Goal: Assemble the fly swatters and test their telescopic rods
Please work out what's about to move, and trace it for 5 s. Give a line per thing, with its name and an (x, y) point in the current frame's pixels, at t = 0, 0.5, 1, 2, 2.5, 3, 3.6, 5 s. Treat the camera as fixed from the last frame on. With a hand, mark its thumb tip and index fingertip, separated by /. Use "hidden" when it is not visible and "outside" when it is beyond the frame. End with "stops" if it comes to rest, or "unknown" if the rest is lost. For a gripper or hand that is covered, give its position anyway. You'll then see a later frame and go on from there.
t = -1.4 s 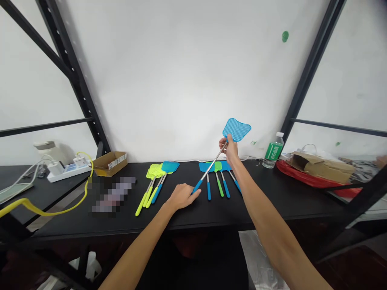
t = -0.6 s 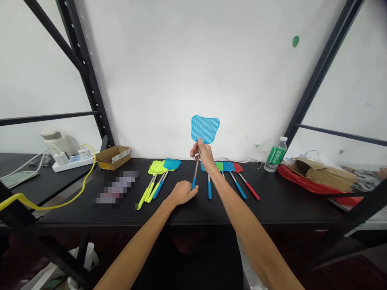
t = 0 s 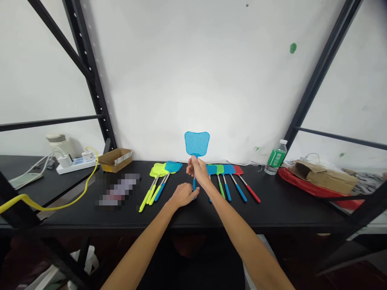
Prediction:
blue fly swatter: (196, 158) (201, 165) (203, 172) (206, 182) stops
blue fly swatter: (167, 177) (167, 177) (167, 177) (167, 177) (169, 176) (175, 181) (195, 177) (200, 174)
left hand: (198, 189)/(193, 199) (193, 187)/(190, 193) (193, 190)/(191, 192) (194, 190)/(191, 192) (178, 182)/(177, 179) (176, 179)/(178, 176) (195, 179)/(198, 171) (193, 180)/(195, 173)
right hand: (192, 159)/(187, 167) (196, 181)/(198, 172) (197, 182)/(192, 179) (196, 180)/(191, 181) (196, 180)/(191, 180) (196, 181)/(190, 182) (204, 173)/(197, 176) (207, 173)/(200, 183)

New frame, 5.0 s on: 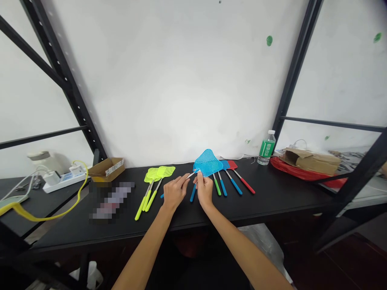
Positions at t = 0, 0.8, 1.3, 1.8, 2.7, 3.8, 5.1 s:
blue fly swatter: (192, 174) (195, 176) (199, 172) (202, 168) (208, 167) (208, 170) (204, 167)
left hand: (187, 180)/(189, 174) (190, 180)/(190, 182) (188, 179)/(188, 179) (186, 180)/(186, 180) (188, 179)/(188, 176) (187, 180)/(186, 178) (168, 175)/(168, 174)
right hand: (200, 172)/(194, 183) (199, 172)/(195, 175) (210, 164)/(205, 169) (211, 162)/(206, 165) (216, 161)/(211, 166) (221, 160)/(215, 167) (241, 155)/(236, 161)

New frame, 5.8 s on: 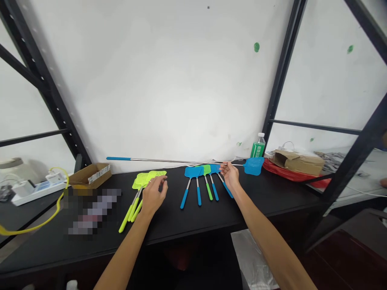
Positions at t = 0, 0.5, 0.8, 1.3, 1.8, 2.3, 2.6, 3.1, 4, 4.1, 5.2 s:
blue fly swatter: (190, 163) (183, 171) (181, 175) (183, 177) (182, 179) (180, 179) (179, 179) (178, 176) (181, 175) (191, 173) (200, 170)
left hand: (164, 182)/(166, 178) (150, 175)/(156, 180) (146, 175)/(150, 183) (140, 177)/(146, 190) (140, 179)/(143, 191) (151, 178)/(152, 191) (150, 177)/(151, 191) (150, 179)/(149, 191) (154, 176)/(157, 189) (142, 177)/(148, 188) (165, 180)/(161, 191)
right hand: (227, 160)/(224, 164) (218, 165)/(215, 167) (220, 165)/(217, 166) (238, 161)/(229, 166) (237, 161)/(228, 167) (227, 162)/(218, 168) (225, 161)/(216, 164) (238, 160)/(232, 171) (223, 162)/(224, 166) (231, 161)/(230, 166) (226, 159)/(220, 164)

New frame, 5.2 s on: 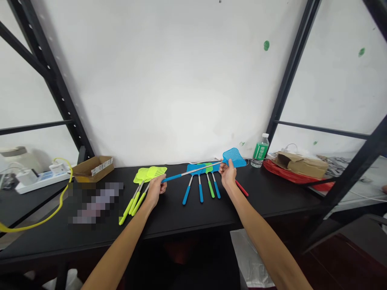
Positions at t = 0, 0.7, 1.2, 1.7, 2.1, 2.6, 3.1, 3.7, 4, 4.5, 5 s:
blue fly swatter: (204, 168) (196, 170) (194, 171) (181, 174) (183, 179) (182, 179) (183, 180) stops
neon yellow fly swatter: (148, 187) (148, 187) (148, 187) (148, 187) (148, 187) (148, 187) (148, 187) (151, 185) (153, 187) (154, 186) (161, 187)
left hand: (168, 176)/(165, 186) (176, 180)/(169, 193) (175, 179)/(175, 192) (173, 181)/(176, 178) (180, 190)/(181, 193) (182, 191)/(185, 191) (183, 191)/(186, 190) (168, 184)/(170, 180) (156, 186)/(159, 182) (159, 183)/(162, 175) (167, 185)/(166, 180)
right hand: (230, 157)/(224, 162) (208, 162)/(201, 171) (203, 164)/(195, 170) (186, 192)/(184, 189) (186, 199)/(184, 198) (187, 197)/(186, 194) (185, 197)/(188, 189) (184, 197)/(186, 191) stops

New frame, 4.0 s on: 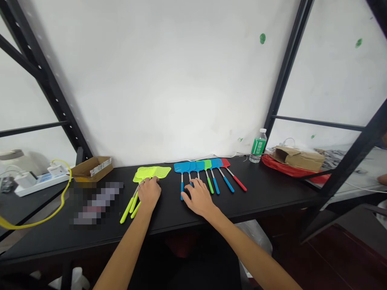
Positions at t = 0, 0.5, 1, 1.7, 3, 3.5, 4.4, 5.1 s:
neon yellow fly swatter: (151, 185) (153, 184) (160, 185) (167, 179) (176, 177) (176, 178) (175, 175) (176, 174)
left hand: (155, 184)/(158, 180) (157, 181)/(160, 173) (165, 183)/(165, 178) (171, 177)/(169, 176) (176, 180)/(178, 177) (175, 181)/(178, 177) (173, 180)/(178, 174) (173, 179)/(178, 173)
right hand: (184, 192)/(185, 189) (184, 191)/(185, 190) (184, 191)/(185, 191) (184, 190)/(185, 191) (187, 187)/(187, 181) (188, 186)/(187, 180) (188, 186)/(187, 179) (189, 177)/(188, 174)

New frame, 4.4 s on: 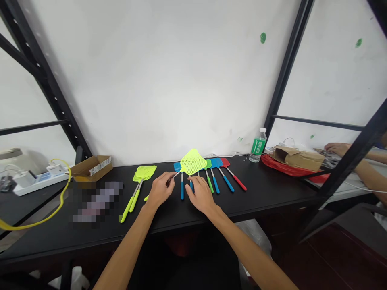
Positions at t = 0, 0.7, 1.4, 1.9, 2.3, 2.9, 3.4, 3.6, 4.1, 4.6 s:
neon yellow fly swatter: (175, 175) (176, 174) (184, 165) (190, 169) stops
left hand: (173, 179)/(178, 173) (173, 178)/(178, 172) (175, 179)/(177, 176) (178, 181)/(178, 182) (177, 180)/(178, 179) (173, 177)/(174, 175) (167, 176)/(167, 175) (169, 177)/(169, 175) (164, 175)/(164, 173) (160, 174)/(161, 172)
right hand: (188, 185)/(187, 179) (189, 176)/(188, 173) (187, 162)/(186, 165) (194, 164)/(194, 165) (195, 164)/(195, 166) (200, 161)/(199, 164) (209, 158)/(206, 162) (203, 160)/(197, 163) (200, 160)/(195, 166) (204, 160)/(199, 165)

